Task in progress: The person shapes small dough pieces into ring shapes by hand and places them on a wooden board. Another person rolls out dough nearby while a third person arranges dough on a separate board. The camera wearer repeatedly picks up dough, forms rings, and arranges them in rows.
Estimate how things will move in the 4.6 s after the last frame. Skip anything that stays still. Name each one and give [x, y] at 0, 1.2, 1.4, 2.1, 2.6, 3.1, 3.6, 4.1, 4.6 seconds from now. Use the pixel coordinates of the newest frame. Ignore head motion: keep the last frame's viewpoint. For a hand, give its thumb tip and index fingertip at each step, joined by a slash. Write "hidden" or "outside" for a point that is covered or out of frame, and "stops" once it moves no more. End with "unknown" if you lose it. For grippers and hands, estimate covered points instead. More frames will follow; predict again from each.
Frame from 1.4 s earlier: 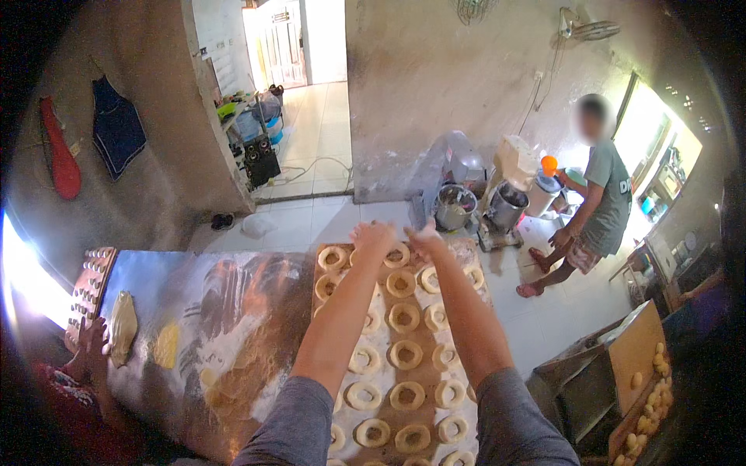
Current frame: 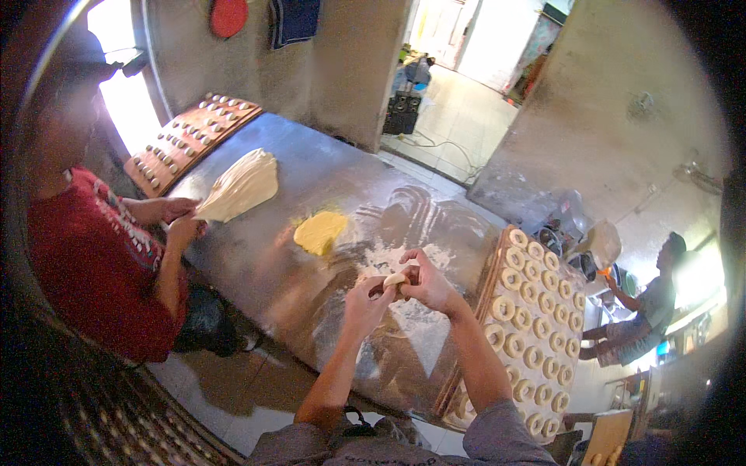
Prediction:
dough piece: [396, 280] [576, 289] [581, 288] [559, 279] [562, 278] stops
dough piece: hidden hidden hidden hidden hidden [365, 313] [376, 322] [454, 320] [562, 304]
left hand: [394, 289]/[387, 281] [574, 281]/[574, 282] [581, 274]/[578, 276] [566, 263]/[557, 246] [553, 265]/[552, 242] [357, 325]/[351, 320] [375, 328]/[361, 317] [441, 327]/[436, 316] [545, 299]/[545, 283]
right hand: [399, 290]/[403, 263] [599, 287]/[586, 275] [597, 280]/[588, 269] [567, 271]/[571, 271] [558, 269]/[566, 258] [367, 312]/[365, 299] [376, 327]/[386, 310] [452, 313]/[463, 296] [558, 300]/[552, 285]

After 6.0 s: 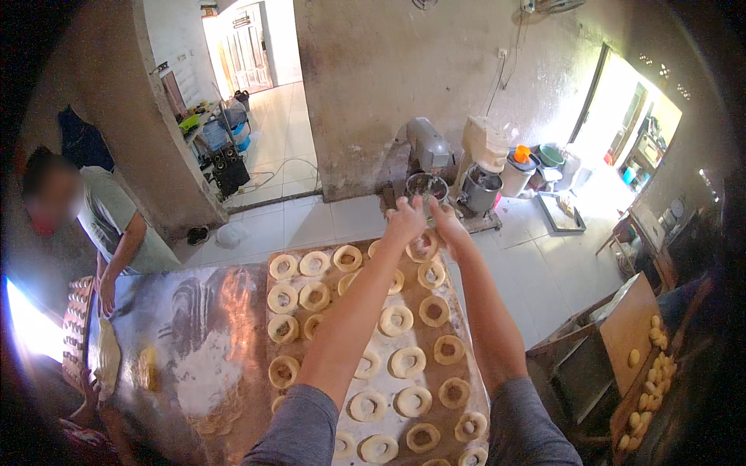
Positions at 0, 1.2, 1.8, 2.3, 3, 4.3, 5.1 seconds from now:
wooden board of dough rings: [375, 349] [375, 369] [376, 369] [378, 415] outside outside hidden
dough piece: [422, 245] [427, 260] hidden hidden hidden hidden hidden
left hand: [417, 206]/[403, 205] [283, 464]/[275, 458] [268, 454]/[290, 441] outside unknown
right hand: [434, 203]/[434, 203] [500, 437]/[495, 442] [525, 381]/[487, 397] [585, 303]/[545, 314] outside outside unknown

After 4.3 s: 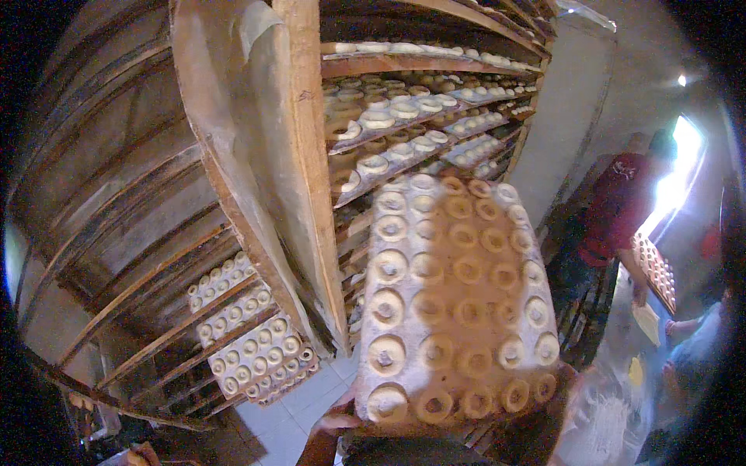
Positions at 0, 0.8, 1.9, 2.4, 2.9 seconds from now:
wooden board of dough rings: [460, 291] [441, 269] [486, 302] [607, 443] hidden
left hand: [353, 413]/[353, 376] [430, 393]/[390, 359] [412, 376]/[415, 368] outside unknown
right hand: [588, 368]/[551, 369] [551, 234]/[517, 245] [576, 248]/[547, 240] [644, 412]/[643, 407] unknown

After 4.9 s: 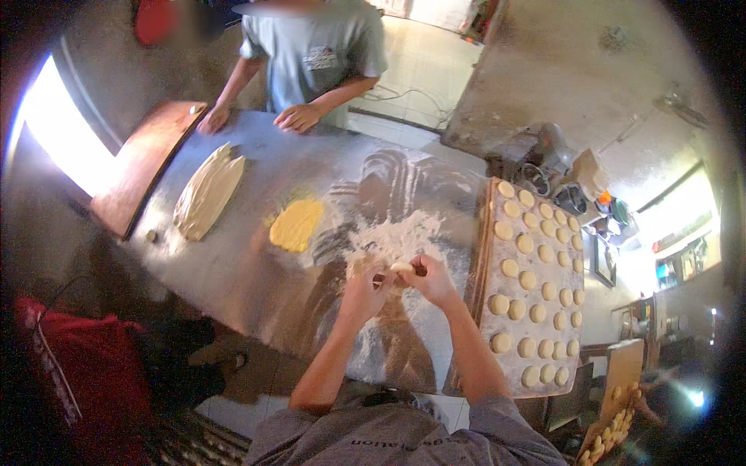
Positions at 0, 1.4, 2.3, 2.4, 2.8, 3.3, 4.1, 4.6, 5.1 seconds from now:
dough piece: [401, 268] [467, 431] [460, 429] [460, 430] [455, 442] stops
dough piece: [530, 375] [530, 375] [530, 375] [530, 375] [475, 410] [330, 339] [330, 346] stops
dough piece: [548, 374] [548, 374] [548, 374] [548, 374] [500, 405] [363, 335] [437, 435] [506, 455] [515, 455]
left hand: [390, 279]/[385, 272] [466, 422]/[465, 415] [446, 431]/[444, 402] [447, 430]/[446, 402] [464, 406]/[468, 392] [346, 337]/[337, 322] [413, 403]/[414, 383] [469, 416]/[470, 408] [494, 423]/[493, 413]
right hand: [403, 275]/[408, 271] [491, 429]/[481, 409] [461, 425]/[484, 405] [465, 423]/[486, 404] [490, 393]/[501, 385] [376, 324]/[377, 313] [458, 388]/[436, 372] [498, 422]/[485, 393] [516, 422]/[495, 396]

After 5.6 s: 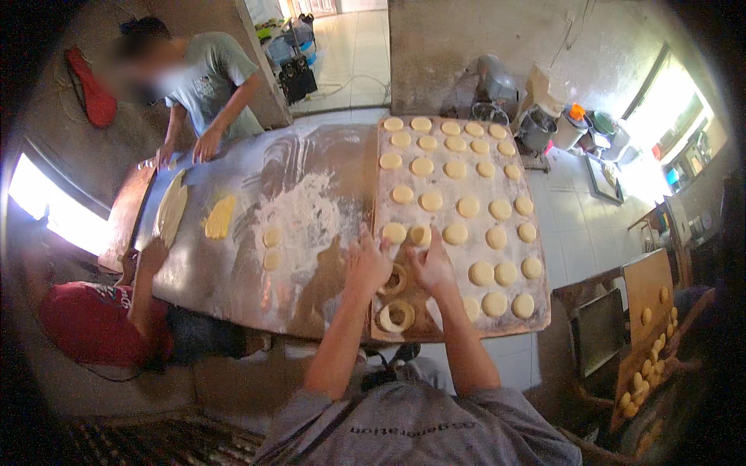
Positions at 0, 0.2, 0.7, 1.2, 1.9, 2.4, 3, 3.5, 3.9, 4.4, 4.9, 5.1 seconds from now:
dough piece: [394, 233] [394, 233] [394, 233] [302, 246] hidden hidden [290, 251] stops
dough piece: [420, 235] [420, 235] [420, 235] [341, 217] [278, 233] [287, 240] [357, 243] [417, 236] [394, 239] stops
dough piece: [456, 234] [456, 234] [456, 234] [456, 234] [456, 234] [456, 234] [456, 234] [456, 234] [456, 234] [456, 234] [352, 218] [277, 217]
dough piece: [481, 274] [481, 274] [481, 274] [481, 274] [481, 274] [481, 274] [481, 274] [481, 274] [481, 274] [449, 259] [413, 243] [309, 208]
left hand: [389, 242]/[367, 223] [389, 273]/[378, 240] [390, 265]/[385, 228] [321, 251]/[314, 233] [286, 237]/[286, 225] [284, 228]/[299, 223] [354, 227]/[358, 226] [404, 215]/[404, 217] [388, 215]/[364, 201] [418, 225]/[402, 206] [358, 223]/[356, 212] [283, 215]/[278, 206]
right hand: [406, 248]/[430, 225] [398, 273]/[420, 239] [406, 271]/[428, 243] [344, 221]/[352, 207] [294, 227]/[298, 200] [298, 217]/[304, 208] [386, 232]/[366, 211] [433, 208]/[420, 198] [399, 218]/[421, 195] [460, 240]/[472, 228] [412, 244]/[421, 231] [318, 217]/[319, 206]

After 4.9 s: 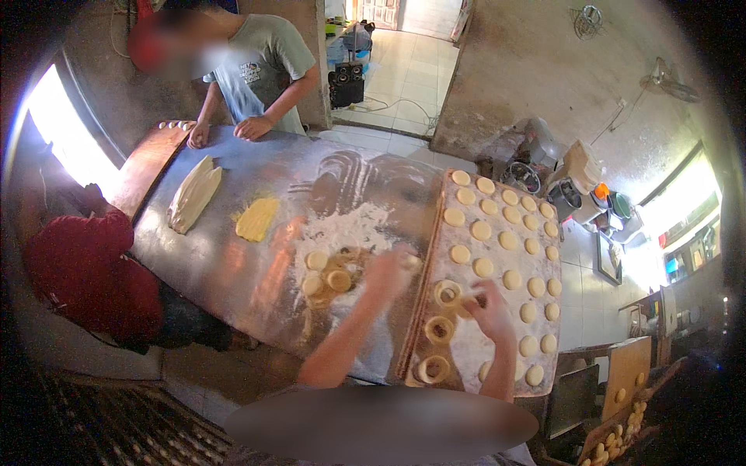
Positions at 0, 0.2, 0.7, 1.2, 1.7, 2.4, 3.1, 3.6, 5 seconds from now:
dough piece: [408, 263] [324, 239] [318, 238] stops
dough piece: [469, 305] [369, 242] [344, 242] [352, 267] [428, 327] [496, 352] [464, 333] stops
dough piece: [517, 369] [517, 369] [517, 369] [517, 369] [517, 369] [517, 369] [517, 369] [513, 369] [337, 249]
left hand: [411, 268]/[410, 256] [329, 237]/[326, 226] [345, 251]/[346, 248] [352, 268]/[347, 250] [414, 307]/[417, 299] [493, 334]/[489, 328] [458, 322]/[456, 289] [474, 360]/[473, 341] [338, 257]/[337, 249]
right hand: [463, 303]/[471, 292] [371, 252]/[373, 240] [356, 249]/[360, 235] [373, 269]/[367, 251] [430, 300]/[431, 274] [522, 346]/[501, 314] [468, 326]/[494, 301] [515, 366]/[525, 358] [352, 256]/[359, 229]

